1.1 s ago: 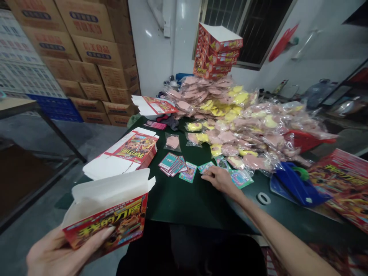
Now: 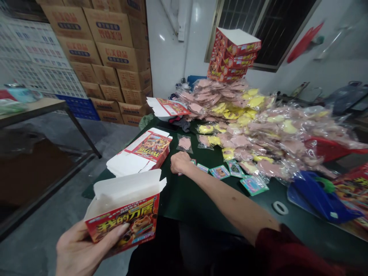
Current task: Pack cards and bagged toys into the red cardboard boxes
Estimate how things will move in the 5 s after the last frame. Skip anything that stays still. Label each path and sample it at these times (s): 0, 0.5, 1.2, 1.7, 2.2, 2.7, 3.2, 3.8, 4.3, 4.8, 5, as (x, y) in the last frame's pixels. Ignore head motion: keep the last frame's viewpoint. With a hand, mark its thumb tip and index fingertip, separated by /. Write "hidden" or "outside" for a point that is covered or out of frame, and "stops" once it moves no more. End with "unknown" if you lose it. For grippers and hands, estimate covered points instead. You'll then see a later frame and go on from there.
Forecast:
red printed cardboard box: (124, 217) (115, 213) (186, 186) (175, 190) (213, 196) (218, 205) (215, 206) (212, 188) (219, 195) (225, 198) (227, 200)
bunch of picture cards: hidden hidden (241, 157) (268, 164) (314, 176) (259, 175) (245, 181) (219, 178) hidden hidden hidden
teal card with red border: hidden hidden hidden (212, 188) hidden hidden hidden hidden hidden (221, 184) (221, 184)
left hand: (123, 226)/(114, 222) (118, 221)/(108, 216) (185, 188)/(179, 180) (174, 195)/(169, 186) (207, 204)/(204, 192) (214, 213)/(213, 197) (212, 213)/(211, 197) (209, 196)/(191, 170) (201, 191)/(209, 184) (206, 184)/(211, 187) (207, 189)/(215, 187)
right hand: (171, 166)/(174, 162) (185, 163)/(184, 161) (246, 160)/(247, 167) (219, 198)/(224, 200) (332, 164)/(327, 178) (279, 171)/(285, 160) (266, 181)/(266, 176) (245, 189)/(261, 173) (237, 193)/(239, 185) (249, 204)/(243, 195) (249, 208)/(246, 197)

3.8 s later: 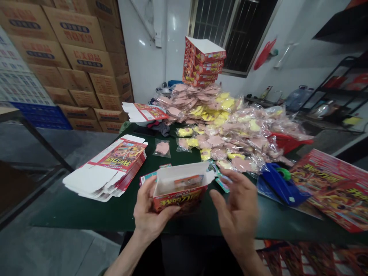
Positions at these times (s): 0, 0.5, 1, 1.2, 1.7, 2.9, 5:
red printed cardboard box: (181, 194) (184, 200) (187, 203) (187, 206) (184, 206) (185, 206) hidden
left hand: (177, 203)/(158, 178) (166, 199)/(174, 191) (169, 192)/(173, 194) (165, 198)/(175, 194) (170, 199)/(177, 195) (174, 210)/(180, 203) unknown
right hand: (208, 191)/(220, 173) (203, 195)/(203, 187) (210, 206)/(204, 198) (210, 210)/(206, 199) (208, 206)/(203, 199) (204, 220)/(201, 207) (293, 181)/(292, 183)

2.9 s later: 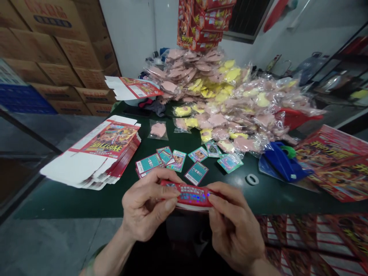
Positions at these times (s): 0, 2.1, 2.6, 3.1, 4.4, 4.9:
red printed cardboard box: (187, 198) hidden hidden (182, 179) (189, 180) (205, 201)
right hand: (209, 210)/(207, 199) (296, 159)/(294, 161) (304, 168)/(302, 169) (289, 180)/(284, 186) (188, 189)/(206, 170) (229, 222)/(227, 191)

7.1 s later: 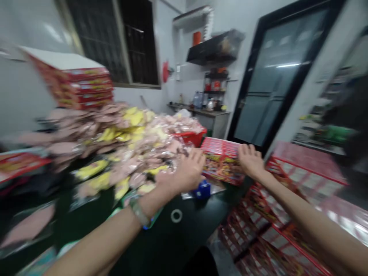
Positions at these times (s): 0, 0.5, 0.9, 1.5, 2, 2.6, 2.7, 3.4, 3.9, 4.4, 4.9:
left hand: (201, 179)/(203, 160) outside unknown
right hand: (234, 167)/(238, 149) outside outside unknown

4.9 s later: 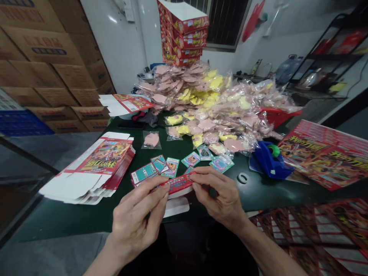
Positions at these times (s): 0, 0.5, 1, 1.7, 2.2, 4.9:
left hand: (162, 195)/(168, 189) (173, 198)/(186, 186) (173, 205)/(187, 198) (175, 204)/(187, 194) (177, 203)/(187, 195) (165, 183)/(156, 172)
right hand: (197, 185)/(191, 183) (198, 192)/(191, 184) (199, 193)/(196, 193) (195, 194)/(196, 194) (197, 193)/(197, 201) (263, 176)/(262, 186)

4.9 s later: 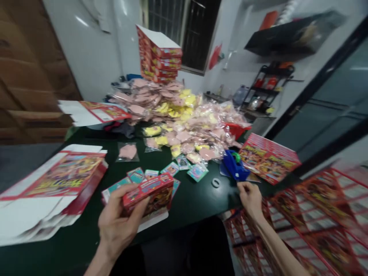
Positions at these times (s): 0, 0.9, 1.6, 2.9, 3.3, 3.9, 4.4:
red printed cardboard box: (151, 199) (152, 207) (141, 198) hidden hidden hidden (165, 218)
bagged yellow toy: hidden hidden hidden hidden (139, 134) (153, 178) (193, 173)
left hand: (142, 198)/(133, 187) (147, 214)/(154, 204) (97, 214)/(92, 205) unknown
right hand: (228, 179)/(228, 188) (154, 211)/(158, 230) (168, 193)/(166, 189) unknown

